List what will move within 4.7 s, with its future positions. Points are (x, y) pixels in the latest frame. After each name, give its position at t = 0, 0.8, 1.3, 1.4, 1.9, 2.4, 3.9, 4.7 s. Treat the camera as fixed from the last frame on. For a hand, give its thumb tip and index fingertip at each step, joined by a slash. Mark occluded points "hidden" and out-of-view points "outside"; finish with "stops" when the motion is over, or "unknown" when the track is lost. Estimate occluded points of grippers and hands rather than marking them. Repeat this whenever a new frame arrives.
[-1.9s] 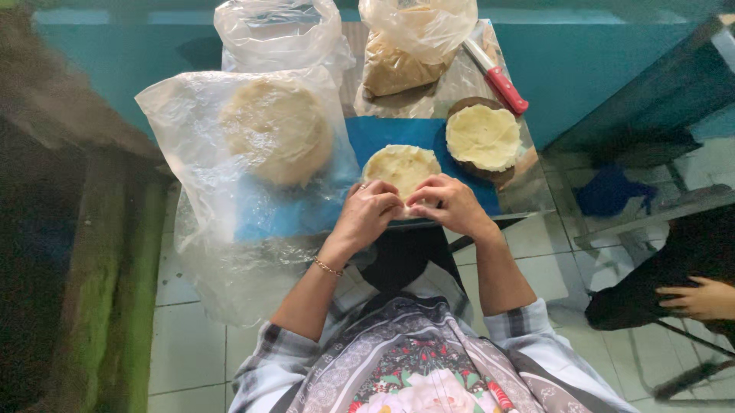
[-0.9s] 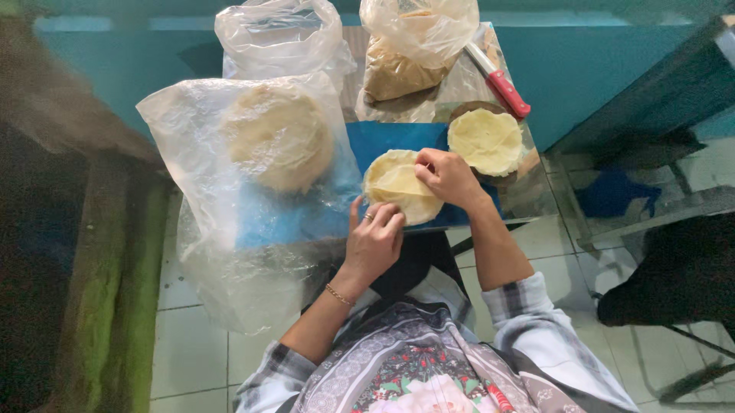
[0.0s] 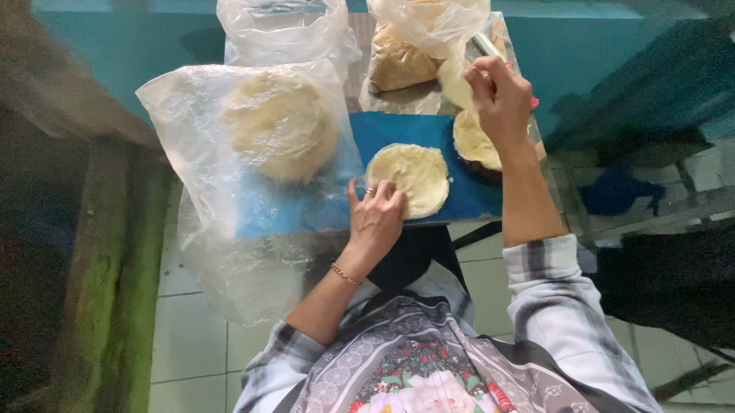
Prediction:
thin round pastry wrapper: (457, 80) (440, 208) (454, 185) (479, 166) (493, 136) stops
left hand: (400, 204)/(401, 198) (404, 198)/(432, 189) (435, 176)/(436, 171) (455, 150)/(452, 141) (470, 118)/(467, 104) (458, 127)/(454, 109) (413, 224)/(417, 200) (404, 216)/(408, 198)
right hand: (466, 77)/(469, 77) (483, 200)/(475, 186) (483, 183)/(486, 179) (507, 151)/(511, 149) (517, 128)/(528, 117) (513, 132)/(531, 120) (424, 198)/(421, 190) (418, 196)/(421, 192)

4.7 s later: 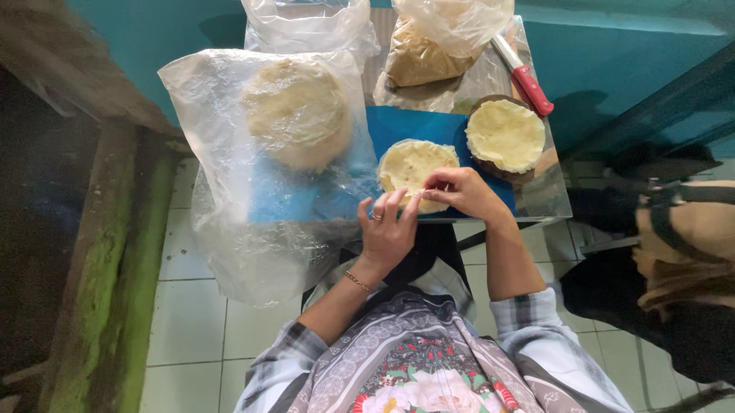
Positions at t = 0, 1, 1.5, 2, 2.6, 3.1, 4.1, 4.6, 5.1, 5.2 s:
thin round pastry wrapper: (417, 171) (451, 110) (413, 158) (466, 174) (498, 138) (500, 137) (503, 140) (503, 140) hidden hidden
thin round pastry wrapper: hidden (414, 168) (414, 168) (414, 168) (414, 168) (414, 168) (414, 179) (469, 89) (502, 129) (502, 131)
left hand: (411, 213)/(416, 195) (421, 217)/(414, 201) (388, 167)/(418, 159) (433, 156)/(454, 150) (475, 120)/(468, 107) (475, 123)/(464, 111) (417, 225)/(417, 204) stops
right hand: (426, 194)/(428, 190) (482, 80)/(484, 80) (438, 177)/(431, 173) (509, 162)/(501, 163) (523, 126)/(531, 125) (530, 127)/(552, 123) (434, 159)/(434, 158) (505, 57)/(504, 59) (506, 153)/(501, 146) (510, 156)/(504, 145)

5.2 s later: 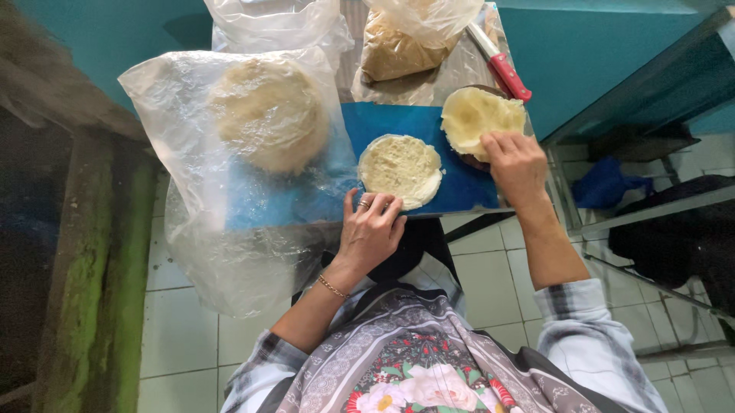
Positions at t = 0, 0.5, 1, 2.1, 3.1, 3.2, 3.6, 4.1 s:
left hand: (403, 220)/(401, 202) (402, 218)/(401, 202) (457, 191)/(462, 163) (435, 172)/(438, 159) (398, 218)/(401, 206) (397, 221)/(401, 205) (399, 218)/(400, 205) (398, 220)/(402, 199)
right hand: (492, 146)/(486, 135) (503, 154)/(499, 143) (498, 140)/(498, 135) (487, 155)/(490, 143) (412, 201)/(411, 195) (412, 193)/(414, 189) (405, 163)/(408, 155) (398, 140)/(410, 135)

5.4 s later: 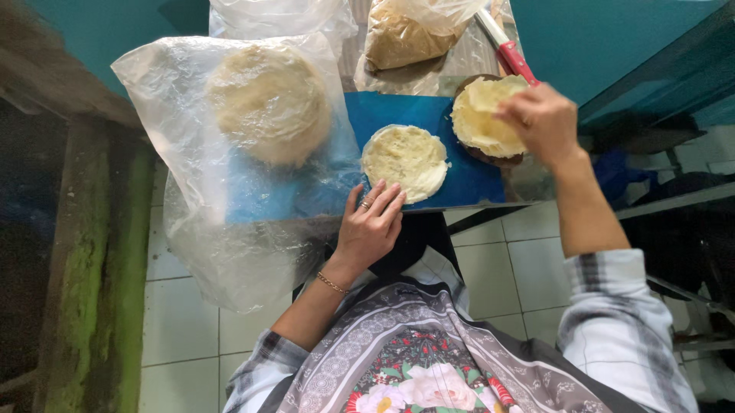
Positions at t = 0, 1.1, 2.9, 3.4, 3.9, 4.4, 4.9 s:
red-handled knife: (508, 48) (508, 48) (508, 48) (508, 48) (503, 61) (492, 58) (478, 55)
plastic tub of pale filling: hidden hidden hidden (622, 57) (573, 23) (538, 35) (506, 47)
left hand: (397, 214)/(403, 194) (399, 210)/(406, 191) (410, 200)/(415, 180) (477, 149)/(476, 140) (508, 65)/(509, 68) (504, 77)/(504, 77) (470, 58)/(469, 51)
right hand: (500, 111)/(508, 108) (731, 289)/(727, 278) outside/(725, 257) (673, 81)/(657, 47) (632, 8)/outside (586, 23)/(561, 9) (535, 53)/(522, 64)

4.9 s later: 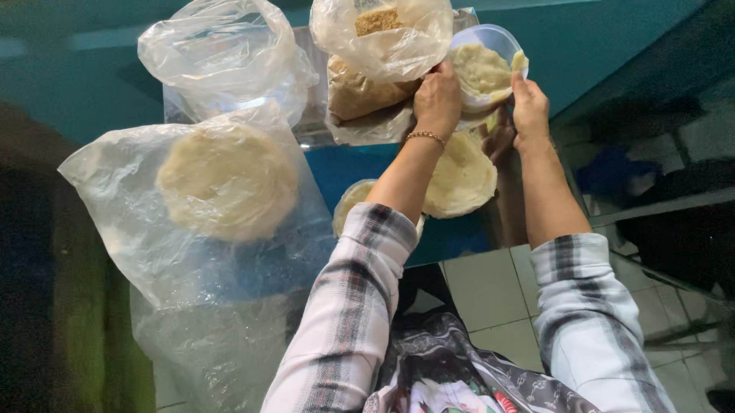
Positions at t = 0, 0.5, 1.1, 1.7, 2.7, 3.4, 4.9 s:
thin round pastry wrapper: (359, 204) (359, 204) (359, 204) (377, 223) (378, 226) (377, 223) (378, 232)
red-handled knife: (450, 85) (428, 90) stops
left hand: (449, 75)/(447, 68) (419, 157)/(416, 155) (370, 264)/(371, 255) (370, 259)/(372, 241) (379, 262)/(379, 248) (377, 247)/(383, 243) (376, 249)/(367, 235)
right hand: (515, 65)/(504, 75) (535, 81)/(532, 77) (390, 240)/(391, 232) (389, 239)/(393, 230) (394, 238)/(396, 232) (389, 250)/(389, 241) (393, 237)/(391, 230)

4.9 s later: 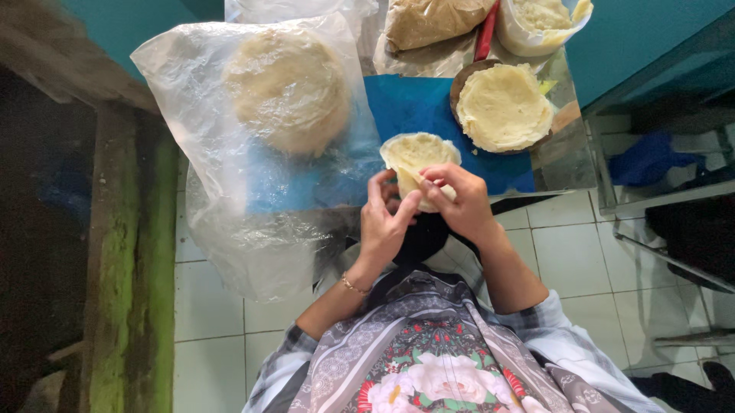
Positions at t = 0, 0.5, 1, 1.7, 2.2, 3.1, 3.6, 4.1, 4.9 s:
thin round pastry wrapper: (420, 165) (440, 172) (499, 184) (501, 99) (502, 104) stops
thin round pastry wrapper: hidden (425, 155) (399, 195) (377, 200) (392, 199) (406, 179) (406, 191) (418, 181) (425, 194)
left hand: (408, 194)/(400, 182) (428, 188)/(425, 177) (364, 190)/(366, 181) (371, 190)/(373, 181) (389, 191)/(391, 181) (398, 190)/(398, 182) (408, 194)/(405, 190) (398, 193)/(396, 192) (405, 184)/(406, 184)
right hand: (428, 184)/(426, 177) (434, 180)/(450, 169) (533, 147)/(534, 151) (487, 118)/(494, 115) (476, 152)/(492, 132) (411, 199)/(420, 178) (416, 203)/(424, 182) (449, 168)/(438, 179) (446, 179)/(443, 173)

